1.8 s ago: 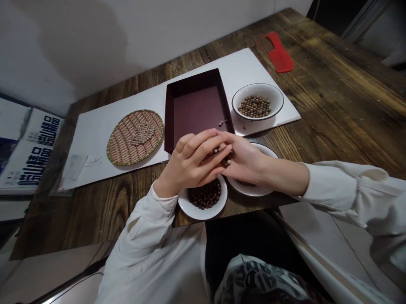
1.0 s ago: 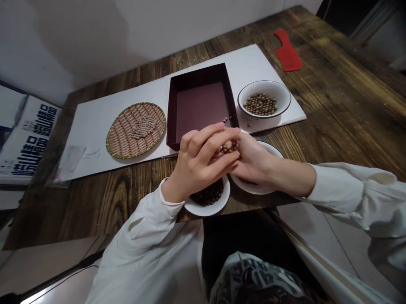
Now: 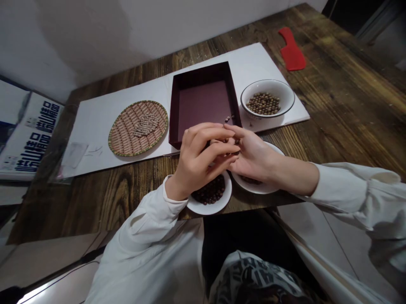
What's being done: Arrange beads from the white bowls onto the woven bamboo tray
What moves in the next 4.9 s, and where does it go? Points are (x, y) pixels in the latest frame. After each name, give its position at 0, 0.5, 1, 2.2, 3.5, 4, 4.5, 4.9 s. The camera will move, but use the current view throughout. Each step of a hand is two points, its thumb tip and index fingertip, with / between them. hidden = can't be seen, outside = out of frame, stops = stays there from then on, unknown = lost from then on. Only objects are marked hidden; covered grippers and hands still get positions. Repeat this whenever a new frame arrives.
handful of mixed beads: (233, 145) (234, 152) (240, 160) (242, 161) hidden hidden hidden hidden
left hand: (235, 154)/(236, 149) (224, 145)/(222, 137) (211, 167)/(208, 162) (201, 187)/(205, 181) (231, 164)/(236, 163) (231, 164)/(235, 164) (229, 172)/(232, 173) (216, 174)/(215, 177)
right hand: (222, 128)/(227, 132) (219, 123)/(235, 139) (220, 125)/(242, 142) stops

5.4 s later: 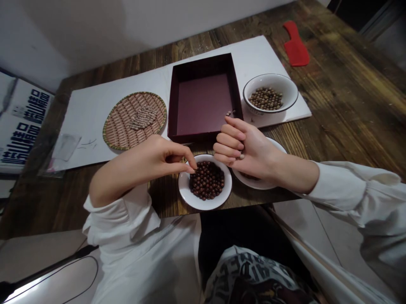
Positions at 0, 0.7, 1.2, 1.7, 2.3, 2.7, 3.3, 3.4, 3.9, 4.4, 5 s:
small pale bead: (242, 156) (241, 156) (241, 156) hidden hidden hidden (169, 99) (154, 94) hidden hidden hidden
left hand: (193, 169)/(193, 171) (187, 175)/(187, 177) (216, 161)/(214, 162) (236, 159)/(245, 148) (239, 159)/(243, 154) (240, 161)/(241, 156) (168, 102)/(166, 100) (155, 98)/(153, 97) (141, 114)/(144, 117) (145, 119)/(147, 123) (145, 119)/(147, 121)

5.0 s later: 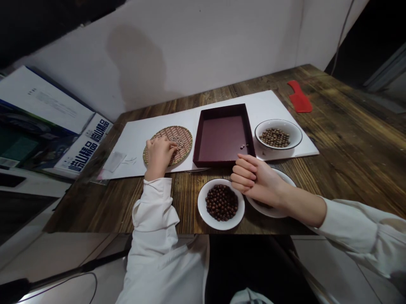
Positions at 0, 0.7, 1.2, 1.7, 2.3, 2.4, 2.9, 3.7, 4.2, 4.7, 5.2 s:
left hand: (176, 146)/(177, 147) (199, 140)/(200, 138) (221, 156)/(226, 153) (226, 163)/(230, 160) (226, 165)/(231, 162) (226, 165)/(231, 161) (227, 163)/(229, 161) (205, 202)/(203, 203) (204, 199)/(201, 201) (201, 201)/(198, 203) (210, 193)/(210, 195)
right hand: (236, 156)/(256, 171) (237, 156)/(253, 169) (237, 153)/(253, 167) (241, 147)/(260, 164) (240, 142)/(258, 161) (245, 137)/(258, 158) (243, 139)/(258, 158) (237, 147)/(254, 161) (238, 146)/(256, 160) (239, 145)/(256, 158) (243, 141)/(260, 153)

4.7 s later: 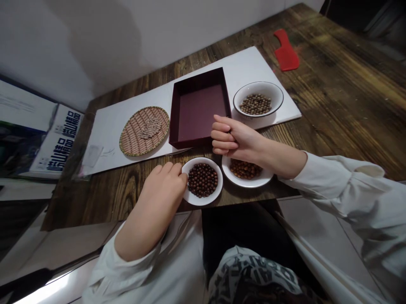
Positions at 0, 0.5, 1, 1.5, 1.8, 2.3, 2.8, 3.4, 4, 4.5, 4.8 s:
left hand: (181, 182)/(180, 184) (188, 173)/(189, 175) (240, 155)/(235, 160) (240, 152)/(246, 152) (227, 142)/(231, 139) (234, 146)/(236, 145) (235, 144)/(235, 137) (235, 145)/(238, 135) (234, 145)/(232, 142) (232, 141)/(230, 138) (233, 144)/(233, 141)
right hand: (213, 117)/(230, 129) (216, 112)/(234, 124) (222, 101)/(241, 112) (222, 105)/(240, 116) (220, 112)/(237, 122) (219, 113)/(236, 123) (222, 113)/(238, 125) stops

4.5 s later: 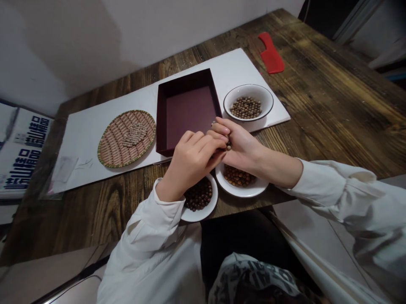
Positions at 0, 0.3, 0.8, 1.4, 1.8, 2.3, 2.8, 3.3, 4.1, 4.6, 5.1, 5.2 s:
handful of mixed beads: (228, 143) (229, 143) hidden hidden hidden hidden (221, 156) stops
small pale bead: hidden hidden hidden hidden hidden (231, 154) (210, 135) hidden hidden hidden hidden hidden
left hand: (225, 149)/(223, 146) (226, 152)/(226, 148) (226, 152)/(228, 150) (227, 152)/(226, 151) (230, 153)/(224, 150) (231, 153)/(226, 151) (207, 135)/(204, 134) (143, 126)/(142, 127) (129, 147)/(130, 149) stops
right hand: (213, 117)/(230, 133) (214, 118)/(231, 134) (212, 122)/(229, 135) (211, 123)/(227, 138) (211, 126)/(225, 138) (211, 137)/(220, 141) (211, 133)/(219, 142) (210, 134)/(224, 146) stops

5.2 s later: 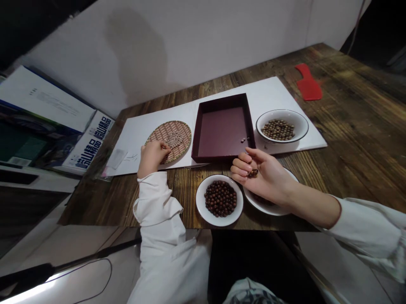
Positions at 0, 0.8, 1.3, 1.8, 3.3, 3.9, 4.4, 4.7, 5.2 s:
left hand: (169, 150)/(169, 152) (190, 138)/(193, 138) (195, 136)/(197, 138) (197, 137)/(199, 138) (200, 138)/(201, 138) (238, 163)/(238, 158) (265, 189)/(262, 192) (263, 189)/(262, 191) (259, 186)/(256, 188)
right hand: (242, 150)/(255, 161) (244, 148)/(260, 163) (245, 144)/(264, 162) (249, 141)/(267, 158) (249, 137)/(269, 155) (268, 119)/(286, 135) (271, 114)/(289, 133) (275, 113)/(292, 131) (272, 115)/(288, 132)

